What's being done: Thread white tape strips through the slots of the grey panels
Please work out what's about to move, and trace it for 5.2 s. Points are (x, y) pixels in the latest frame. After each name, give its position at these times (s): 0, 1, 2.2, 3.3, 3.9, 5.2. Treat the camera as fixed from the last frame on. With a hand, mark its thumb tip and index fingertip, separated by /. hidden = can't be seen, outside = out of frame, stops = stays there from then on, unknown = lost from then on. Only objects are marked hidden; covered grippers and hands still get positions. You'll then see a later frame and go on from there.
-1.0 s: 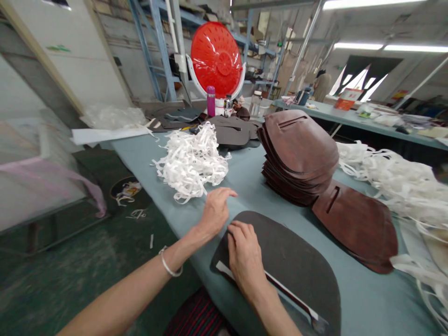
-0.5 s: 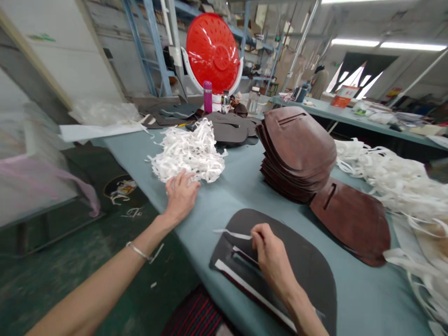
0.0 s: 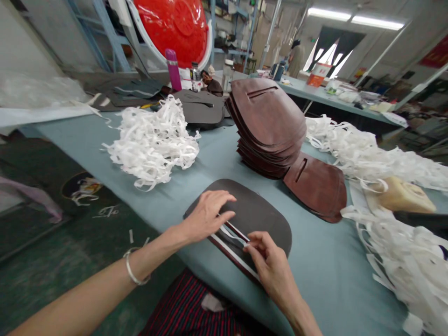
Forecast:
white tape strip: (236, 237) (230, 245) (232, 243) (227, 232) (228, 233) (235, 246)
left hand: (229, 213)/(236, 205) (210, 213)/(211, 220) (200, 214)/(202, 212) (213, 241)/(222, 225) (206, 227)/(210, 216) (208, 228)/(215, 215)
right hand: (251, 245)/(248, 241) (260, 270)/(256, 270) (262, 268)/(263, 277) (252, 261)/(244, 249) (254, 244)/(252, 250) (272, 283)/(261, 281)

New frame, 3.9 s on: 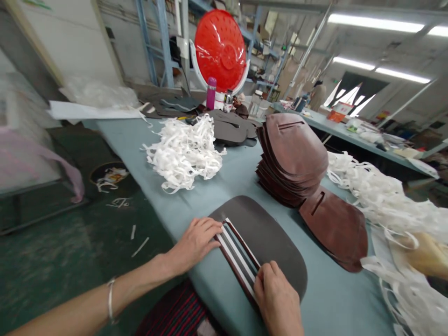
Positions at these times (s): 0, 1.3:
white tape strip: (239, 256) (245, 271)
right hand: (264, 275)/(260, 280) (281, 328)/(269, 322)

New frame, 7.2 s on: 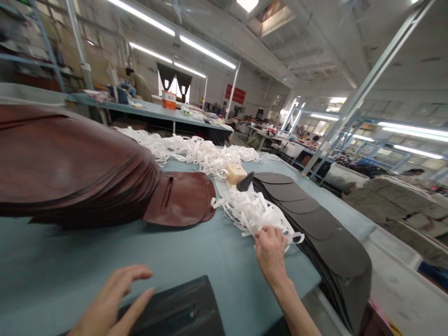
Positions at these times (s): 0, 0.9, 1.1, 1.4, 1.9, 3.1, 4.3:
white tape strip: hidden hidden (253, 238) (251, 241) (168, 280) outside (145, 316)
left hand: (170, 287)/(166, 276) (224, 236)/(220, 243) (216, 227)/(214, 233) (244, 215)/(244, 223) (185, 266)/(179, 275) outside outside
right hand: (258, 239)/(256, 238) (252, 226)/(247, 214) (250, 228)/(246, 217) (249, 228)/(243, 219) (253, 219)/(248, 214) outside (199, 295)/(206, 305)

